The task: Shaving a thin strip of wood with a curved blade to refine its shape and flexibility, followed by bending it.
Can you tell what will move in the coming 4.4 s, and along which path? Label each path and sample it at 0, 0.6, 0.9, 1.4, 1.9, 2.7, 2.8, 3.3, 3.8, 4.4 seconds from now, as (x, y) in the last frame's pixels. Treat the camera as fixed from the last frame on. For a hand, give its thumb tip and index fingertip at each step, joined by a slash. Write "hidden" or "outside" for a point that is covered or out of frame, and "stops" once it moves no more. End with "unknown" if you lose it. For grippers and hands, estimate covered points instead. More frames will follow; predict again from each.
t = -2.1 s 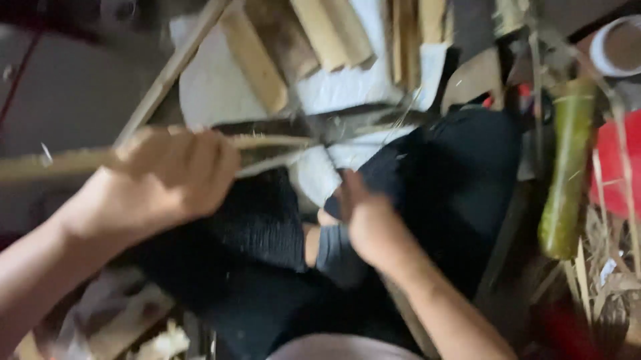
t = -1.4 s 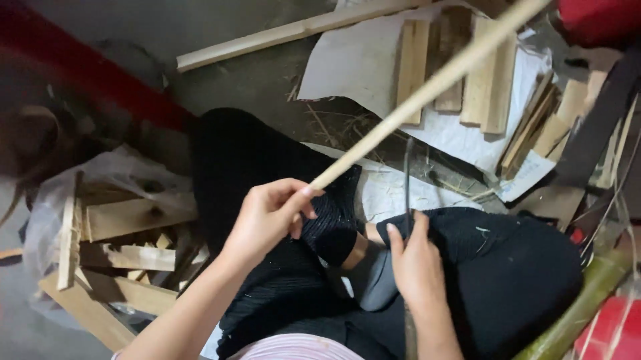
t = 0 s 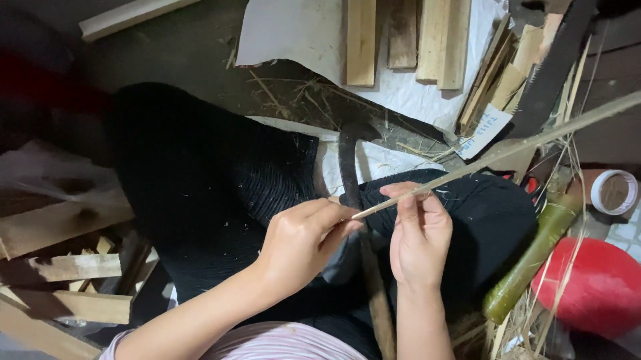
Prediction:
thin bamboo strip: (521, 146) (407, 182) (402, 172) (321, 153) (355, 124) (402, 78) (393, 62) (380, 24) (380, 117) (303, 152)
left hand: (356, 221)/(355, 215) (370, 250)/(363, 225) (300, 170)/(293, 124) (219, 141)/(215, 145) (184, 112)/(176, 115) (249, 149)/(244, 181) (247, 132)/(244, 171) (249, 130)/(253, 165) (251, 180)/(245, 210) (270, 157)/(257, 139)
right hand: (407, 194)/(393, 195) (452, 187)/(441, 174) (479, 189)/(467, 176) (537, 202)/(639, 162) (527, 189)/(558, 190) (528, 145)/(546, 171) (517, 141)/(533, 165) (524, 113)/(545, 136) (570, 149)/(595, 152) (547, 184)/(574, 175)

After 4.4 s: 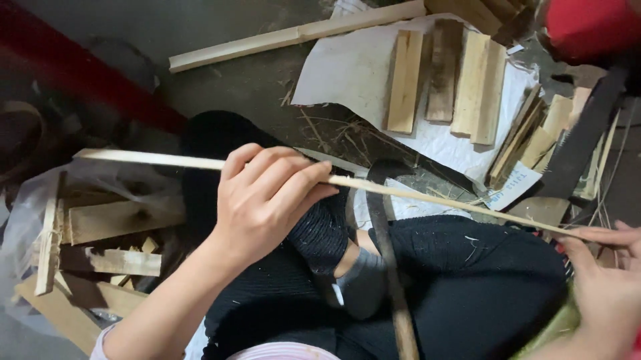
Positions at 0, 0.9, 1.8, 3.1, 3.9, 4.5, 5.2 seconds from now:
thin bamboo strip: (346, 181) (362, 217) (389, 224) (275, 151) (318, 161) (354, 230) (375, 232)
curved sickle knife with wooden handle: (390, 265) (390, 265) (390, 265) (401, 260) (411, 272) (384, 338) (358, 323)
left hand: (332, 179)/(325, 163) (366, 209)/(345, 215) (356, 231)/(351, 230) (270, 148)/(289, 144) (296, 187)/(309, 188) (334, 232)/(331, 261) (332, 253)/(345, 252)
right hand: (568, 242)/(595, 236) (413, 221)/(439, 233) (406, 218)/(427, 212) (372, 210)/(409, 182) (400, 235)/(396, 200) (406, 241)/(349, 249) (345, 295)/(351, 267)

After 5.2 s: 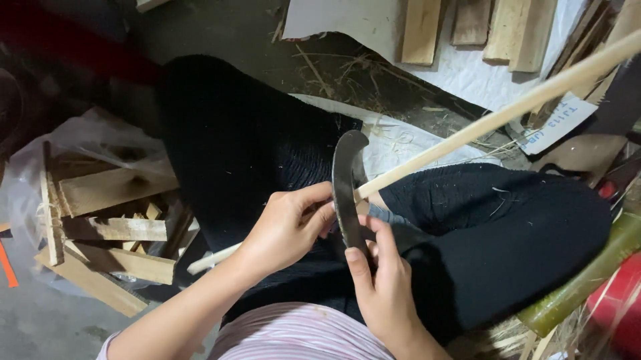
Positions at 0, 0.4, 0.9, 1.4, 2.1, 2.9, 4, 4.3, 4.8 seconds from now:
thin bamboo strip: (386, 180) (363, 197) (368, 196) (372, 194) (379, 204) (225, 203) (330, 58) (347, 65) (358, 72)
curved sickle knife with wooden handle: (371, 275) (359, 284) (362, 284) (366, 278) (439, 228) (366, 269) (380, 196) (375, 208) (368, 218)
left hand: (335, 207)/(349, 205) (313, 224)/(323, 219) (322, 231)/(330, 219) (324, 227)/(334, 213) (326, 236)/(334, 233) (263, 190)/(263, 175) (417, 56)/(405, 52) (423, 65)/(411, 54) (417, 66)/(407, 59)
right hand: (352, 251)/(360, 220) (333, 258)/(357, 218) (339, 258)/(358, 222) (341, 255)/(363, 220) (423, 212)/(433, 193) (340, 245)/(351, 210) (376, 192)/(418, 140) (372, 193)/(410, 149) (367, 207)/(406, 155)

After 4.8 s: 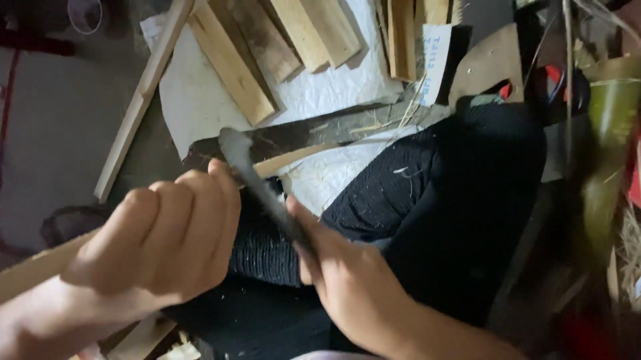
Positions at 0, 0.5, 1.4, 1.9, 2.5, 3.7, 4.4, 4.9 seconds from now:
thin bamboo strip: (150, 212) (150, 204) (159, 225) (162, 227) (125, 251) (125, 240) (137, 253) (261, 214)
curved sickle knife with wooden handle: (316, 262) (322, 242) (313, 263) (312, 266) (307, 263) (322, 260) (343, 245) (287, 320)
left hand: (208, 158)/(201, 156) (221, 166)/(204, 158) (212, 164)/(204, 157) (216, 166)/(215, 162) (203, 186)/(205, 174) (196, 171)/(192, 178) (164, 201)/(172, 203) (236, 269)/(234, 262)
right hand: (301, 257)/(299, 196) (304, 256)/(299, 199) (312, 257)/(299, 206) (307, 248)/(298, 209) (305, 258)/(299, 215) (311, 257)/(302, 213) (320, 213)/(312, 198) (289, 297)/(281, 259)

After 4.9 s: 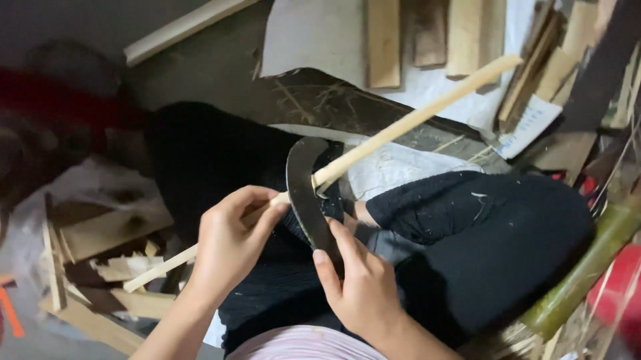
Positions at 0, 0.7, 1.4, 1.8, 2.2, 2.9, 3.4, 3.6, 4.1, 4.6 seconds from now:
thin bamboo strip: (330, 172) (315, 193) (254, 190) (345, 109) (440, 79) (460, 59) (447, 54) (448, 62) (397, 172) (467, 128)
curved sickle knife with wooden handle: (343, 275) (354, 251) (482, 239) (393, 239) (404, 242) (409, 257) (401, 254) (397, 259) stops
long thin bamboo shaving: (320, 190) (341, 199) (588, 204) (583, 181) (583, 181) outside hidden hidden hidden hidden
left hand: (281, 208)/(278, 201) (277, 220)/(281, 210) (214, 224)/(217, 219) (283, 204)/(282, 188) (317, 184)/(334, 202) (335, 179)/(353, 182) (329, 178)/(344, 179) (324, 183)/(338, 183) (349, 207)/(333, 147) (251, 136)/(179, 84)
right hand: (320, 257)/(329, 221) (345, 231)/(360, 213) (515, 149)/(493, 150) (373, 186)/(384, 185) (390, 170)/(415, 157) outside (386, 213)/(400, 192) (435, 184)/(435, 168) (629, 147)/(601, 146) outside

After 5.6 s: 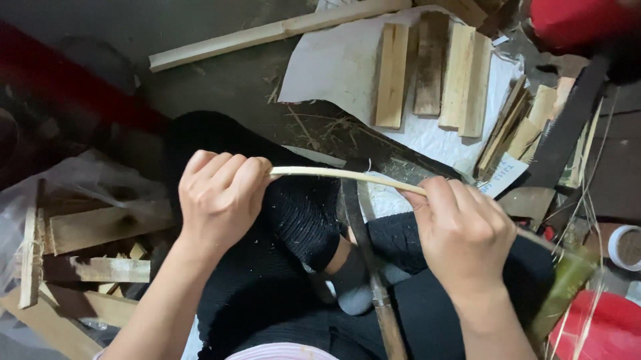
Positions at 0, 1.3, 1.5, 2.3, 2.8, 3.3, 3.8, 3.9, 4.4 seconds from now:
thin bamboo strip: (366, 178) (378, 129) (385, 130) (388, 118) (389, 95) (426, 1) (458, 3) outside outside
left hand: (268, 160)/(264, 168) (307, 161)/(305, 176) (312, 157)/(305, 172) (297, 141)/(292, 150) (224, 122)/(222, 123) (285, 122)/(304, 125) (311, 155)/(322, 159) (319, 167)/(331, 166) (351, 164)/(345, 140)
right hand: (412, 185)/(429, 195) (423, 128)/(451, 154) (427, 124)/(458, 147) (428, 117)/(441, 128) (615, 131)/(636, 114) (536, 136)/(525, 159) (554, 118)/(534, 146) (553, 115)/(532, 142) (535, 116)/(519, 134)

